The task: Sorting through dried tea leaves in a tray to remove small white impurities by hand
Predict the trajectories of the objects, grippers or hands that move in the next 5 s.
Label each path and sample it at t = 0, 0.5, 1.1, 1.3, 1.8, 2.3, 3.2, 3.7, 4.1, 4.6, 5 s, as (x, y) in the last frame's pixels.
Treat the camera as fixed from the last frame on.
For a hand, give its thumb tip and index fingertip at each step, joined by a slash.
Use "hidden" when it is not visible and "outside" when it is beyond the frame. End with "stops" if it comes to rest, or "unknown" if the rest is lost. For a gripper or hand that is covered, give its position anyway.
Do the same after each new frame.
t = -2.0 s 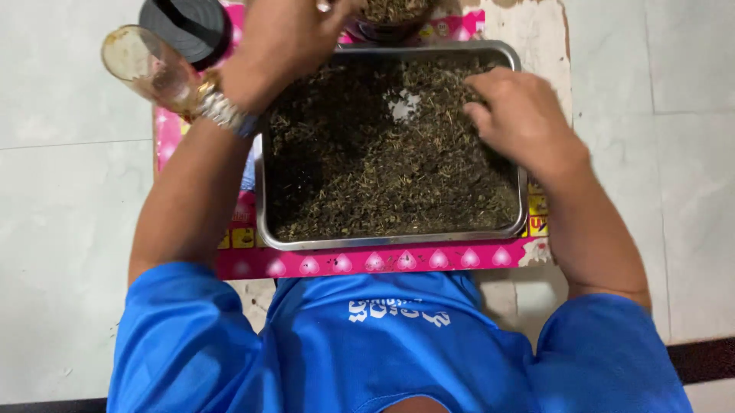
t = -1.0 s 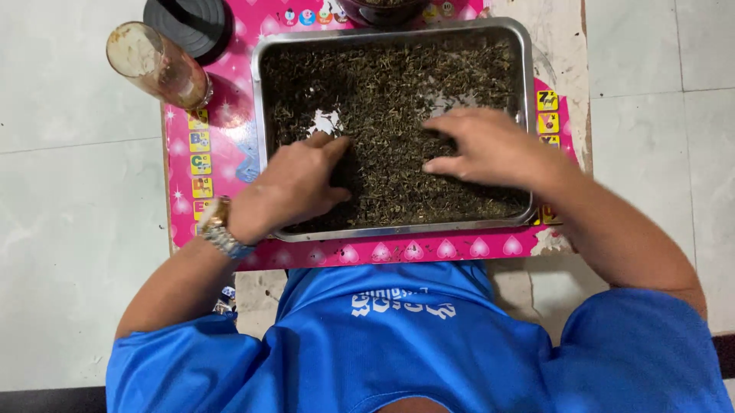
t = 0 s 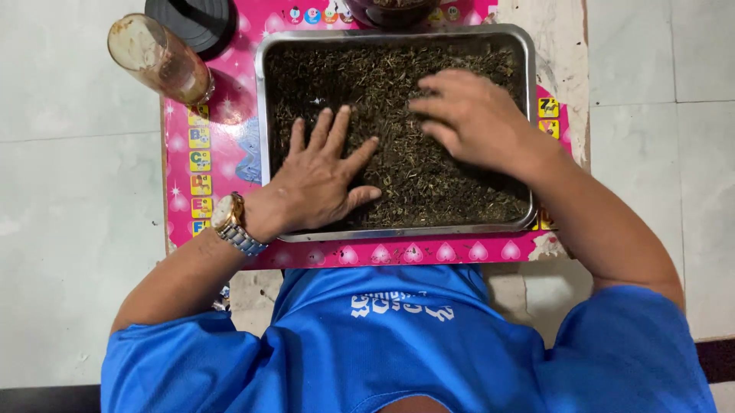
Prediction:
left hand: (378, 192)/(376, 138) (335, 96)/(314, 88) (360, 80)/(350, 84) (349, 86)/(351, 82) (365, 156)/(367, 150) (366, 148)/(362, 138) (341, 129)/(346, 125) (384, 104)/(385, 79) (352, 191)/(362, 127) (324, 118)/(337, 98) (357, 124)/(359, 114)
right hand: (426, 128)/(411, 104) (394, 77)/(396, 79) outside/(434, 15) (404, 27)/(410, 21) (413, 145)/(420, 145) (408, 149)/(415, 148) outside (411, 106)/(402, 90) (425, 187)/(415, 125) (445, 106)/(431, 80) (396, 84)/(389, 74)

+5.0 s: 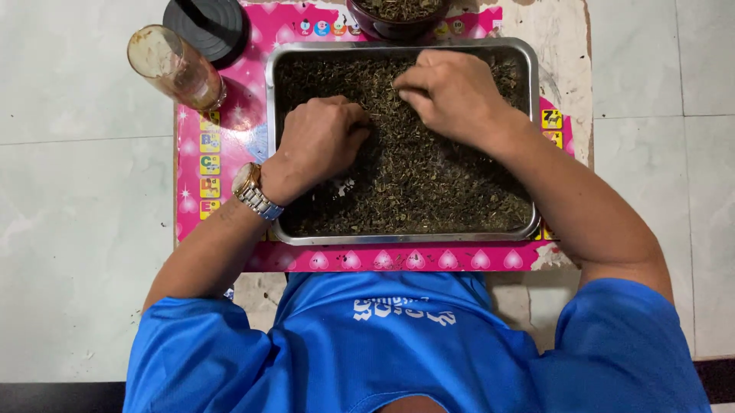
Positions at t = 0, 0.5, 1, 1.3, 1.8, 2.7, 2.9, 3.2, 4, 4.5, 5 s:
left hand: (363, 133)/(366, 123) (340, 116)/(351, 108) (366, 123)/(364, 113) (364, 132)/(367, 128) (339, 129)/(338, 135) (364, 106)/(367, 101) (363, 108)/(362, 104) (369, 105)/(369, 100) (366, 37)/(376, 45) (339, 83)/(350, 79) (354, 96)/(364, 84)
right hand: (402, 94)/(396, 85) (411, 102)/(413, 102) (409, 99)/(414, 98) (414, 121)/(414, 120) outside (420, 103)/(425, 93) (426, 97)/(429, 95) (424, 90)/(429, 87) (424, 99)/(421, 88) (409, 74)/(405, 69) (399, 94)/(400, 97)

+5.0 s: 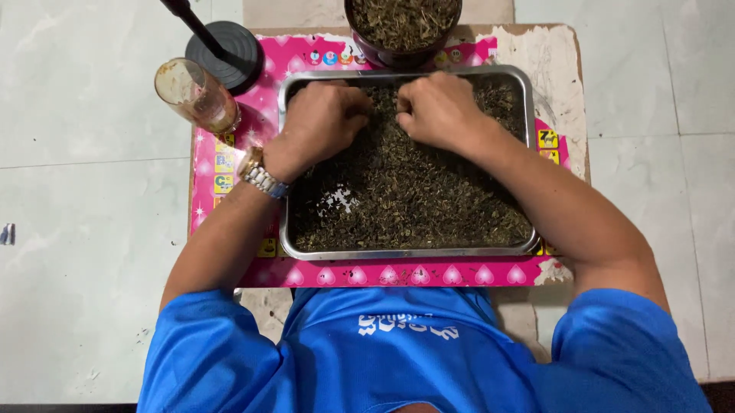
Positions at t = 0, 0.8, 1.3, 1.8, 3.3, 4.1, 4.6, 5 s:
left hand: (361, 119)/(371, 109) (367, 126)/(373, 117) (378, 108)/(368, 102) (348, 121)/(358, 114) (375, 1)/(372, 22) (347, 114)/(358, 106) (366, 137)/(367, 129) (368, 123)/(365, 118)
right hand: (403, 117)/(403, 120) (394, 121)/(384, 104) (380, 101)/(376, 95) unknown

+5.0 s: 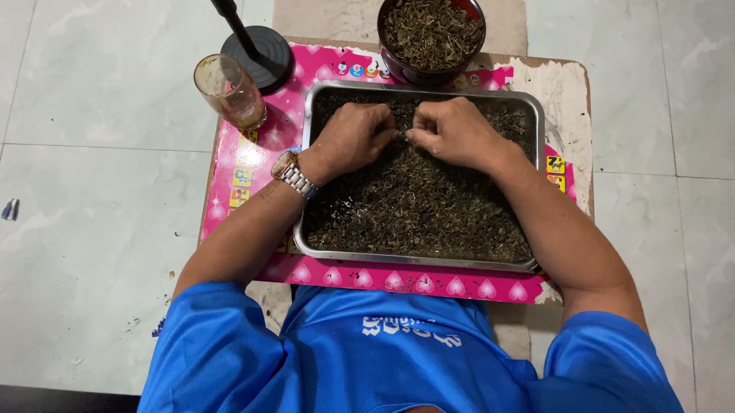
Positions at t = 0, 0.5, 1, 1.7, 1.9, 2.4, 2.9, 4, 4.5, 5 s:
left hand: (389, 134)/(386, 129) (383, 114)/(383, 115) (391, 132)/(380, 124) (393, 135)/(392, 129) (385, 131)/(386, 129) (388, 132)/(385, 129) (388, 133)/(384, 130) (381, 128)/(386, 125) (390, 156)/(388, 146) (396, 135)/(388, 135)
right hand: (412, 134)/(419, 134) (419, 117)/(413, 109) (417, 133)/(421, 125) (414, 134)/(411, 131) (421, 121)/(424, 123) (415, 124)/(420, 120) (418, 117)/(413, 112) (409, 141)/(406, 134) (411, 133)/(415, 129) (405, 133)/(402, 125)

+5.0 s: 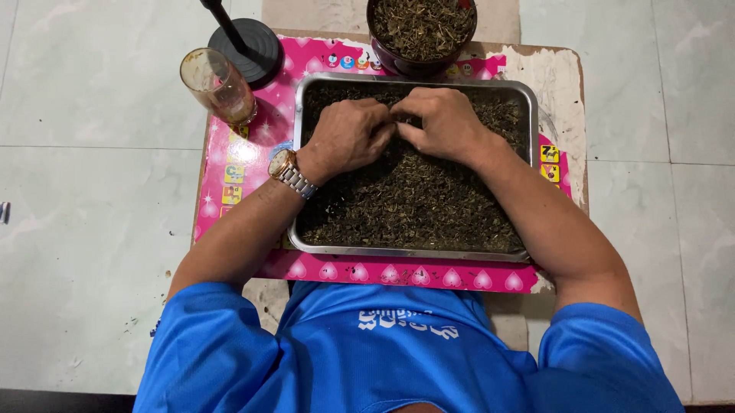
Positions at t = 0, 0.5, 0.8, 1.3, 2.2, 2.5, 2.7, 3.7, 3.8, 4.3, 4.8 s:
left hand: (389, 127)/(381, 127) (387, 122)/(377, 128) (390, 115)/(375, 125) (388, 111)/(369, 122) (383, 142)/(379, 138) (380, 130)/(377, 125) (379, 131)/(375, 123) (386, 116)/(384, 112) (390, 113)/(388, 109) (381, 98)/(379, 104) (371, 110)/(379, 106)
right hand: (398, 124)/(394, 116) (394, 128)/(396, 125) (392, 121)/(390, 117) (423, 25)/(423, 27) (399, 144)/(403, 135) (400, 143)/(403, 132) (398, 146)/(402, 137) (400, 129)/(391, 118) (395, 125)/(384, 110) (399, 106)/(401, 105) (410, 104)/(410, 98)

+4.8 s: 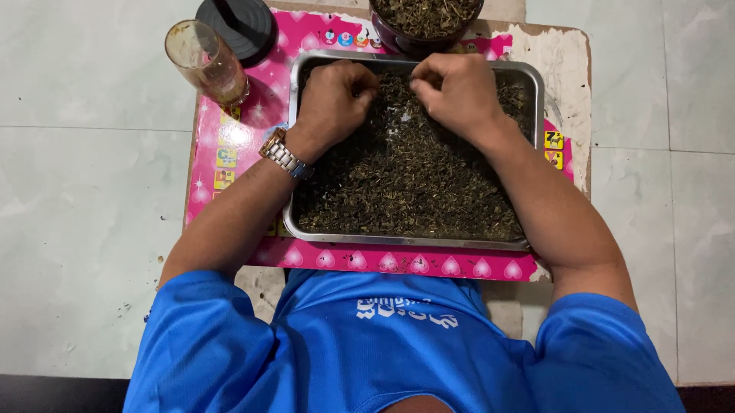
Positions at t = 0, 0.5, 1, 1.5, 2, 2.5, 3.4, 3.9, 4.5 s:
left hand: (370, 91)/(379, 87) (370, 112)/(367, 113) (374, 97)/(377, 97) (392, 94)/(392, 89) (388, 84)/(388, 81) (384, 89)/(384, 86) (378, 104)/(385, 99) (398, 138)/(398, 133) (400, 150)/(398, 146)
right hand: (411, 86)/(411, 79) (409, 96)/(405, 87) (403, 100)/(399, 92) (392, 95)/(385, 88) (410, 74)/(405, 77) (458, 49)/(453, 31) (437, 116)/(425, 100) (444, 155)/(455, 153) (439, 153)/(446, 154)

